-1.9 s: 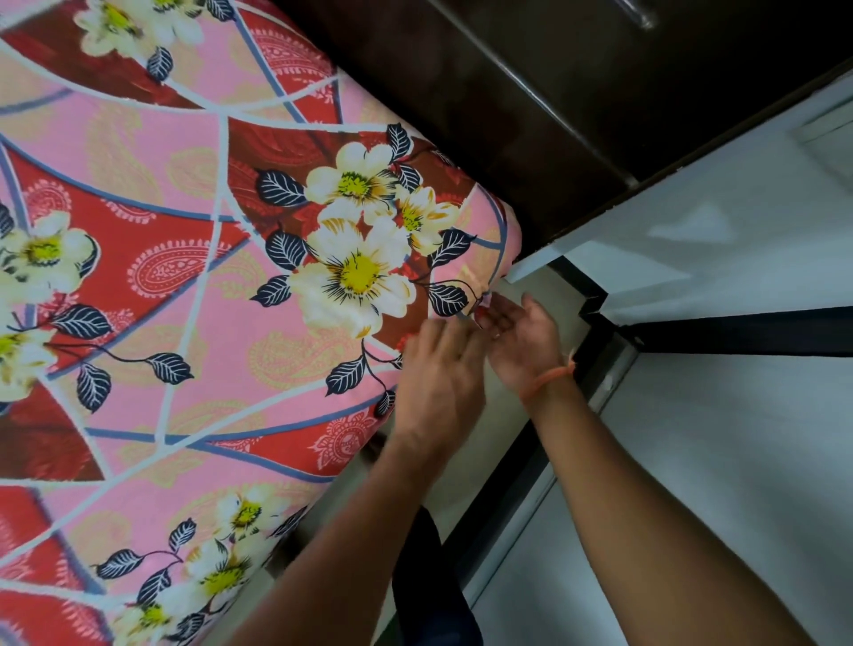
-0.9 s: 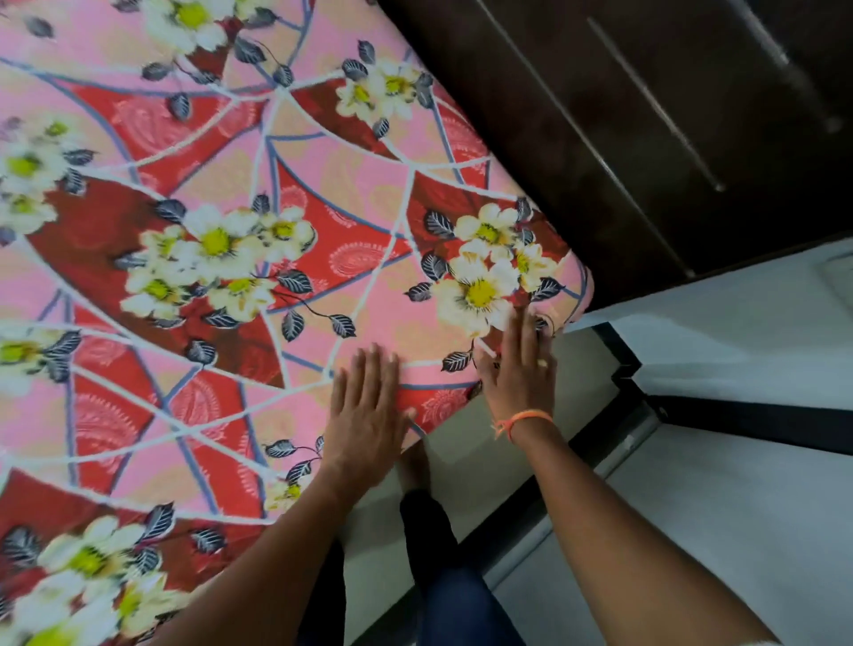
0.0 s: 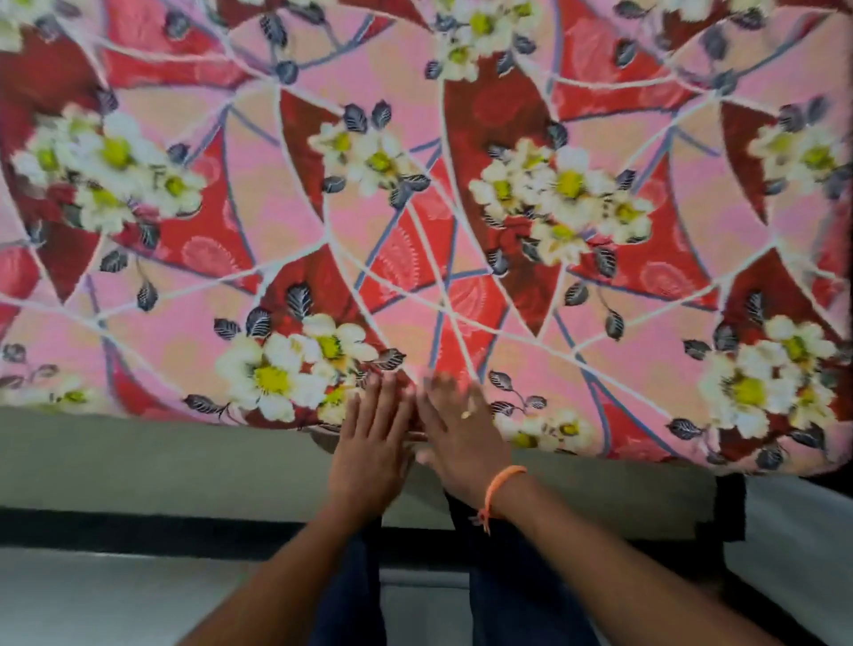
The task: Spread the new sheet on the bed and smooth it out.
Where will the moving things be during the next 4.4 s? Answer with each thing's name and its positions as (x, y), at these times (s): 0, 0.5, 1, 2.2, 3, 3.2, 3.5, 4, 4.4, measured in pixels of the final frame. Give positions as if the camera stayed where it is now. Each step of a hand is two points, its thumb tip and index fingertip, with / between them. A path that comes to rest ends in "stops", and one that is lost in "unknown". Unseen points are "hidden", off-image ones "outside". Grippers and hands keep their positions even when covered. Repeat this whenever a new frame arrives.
pink floral bedsheet: (426, 226) (226, 210) (1, 180) outside outside (271, 144) stops
left hand: (407, 446)/(400, 392) (221, 382)/(188, 341) outside outside outside outside outside unknown
right hand: (420, 446)/(427, 392) (253, 339)/(280, 280) (66, 263)/(116, 226) outside outside outside outside unknown

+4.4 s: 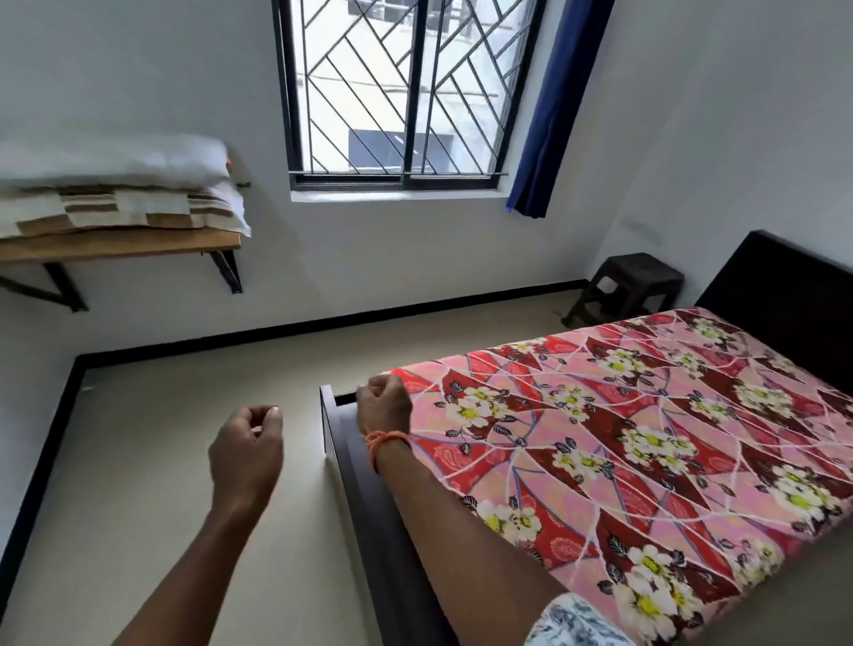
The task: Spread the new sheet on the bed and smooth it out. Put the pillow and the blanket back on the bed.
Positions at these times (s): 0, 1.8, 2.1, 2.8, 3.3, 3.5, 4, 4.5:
white pillow: (107, 162) (114, 174) (125, 190) (230, 163) (362, 190) (395, 197) (480, 185) (572, 191)
right hand: (358, 386)/(363, 380) (135, 123)/(158, 121) (117, 135)/(143, 125) (244, 125)/(268, 135) (397, 185)/(403, 210) (425, 212)/(423, 218) (504, 202)/(504, 211) (589, 209)/(586, 219)

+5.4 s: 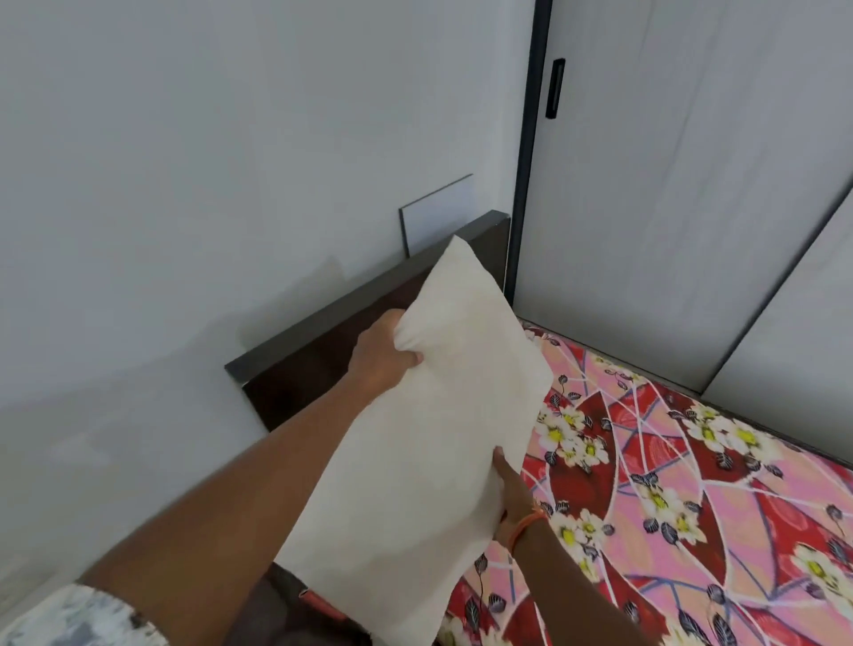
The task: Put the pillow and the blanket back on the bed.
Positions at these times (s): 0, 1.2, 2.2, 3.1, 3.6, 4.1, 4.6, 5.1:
white pillow: (426, 446) (435, 363) (533, 412) stops
left hand: (424, 353)/(413, 317) (403, 350)/(396, 335) unknown
right hand: (487, 442)/(476, 460) (466, 397)/(470, 413) unknown

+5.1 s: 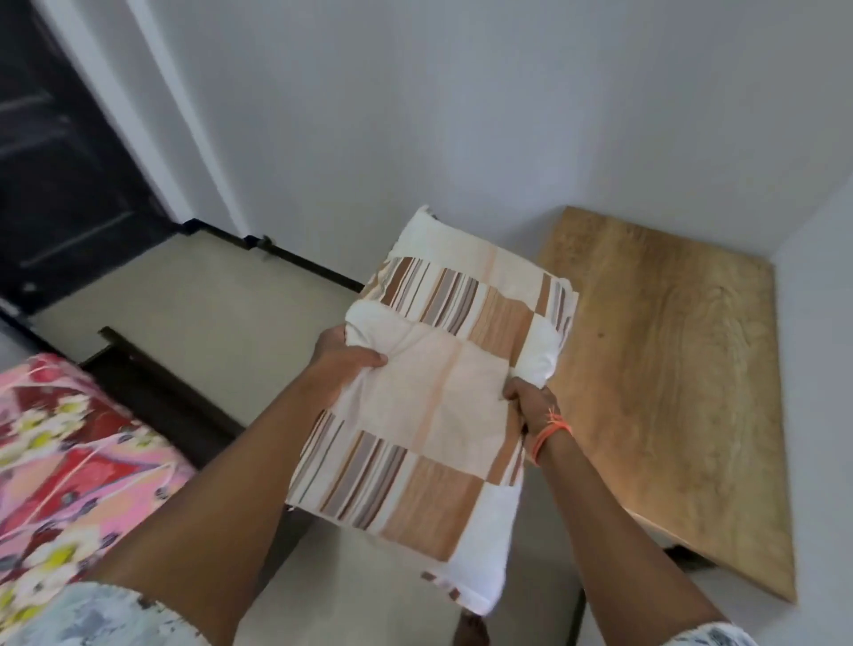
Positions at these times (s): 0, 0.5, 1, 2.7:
brown and cream striped pillow: (433, 400) outside hidden hidden
left hand: (387, 363)/(374, 341) outside unknown
right hand: (503, 396)/(504, 389) outside outside unknown

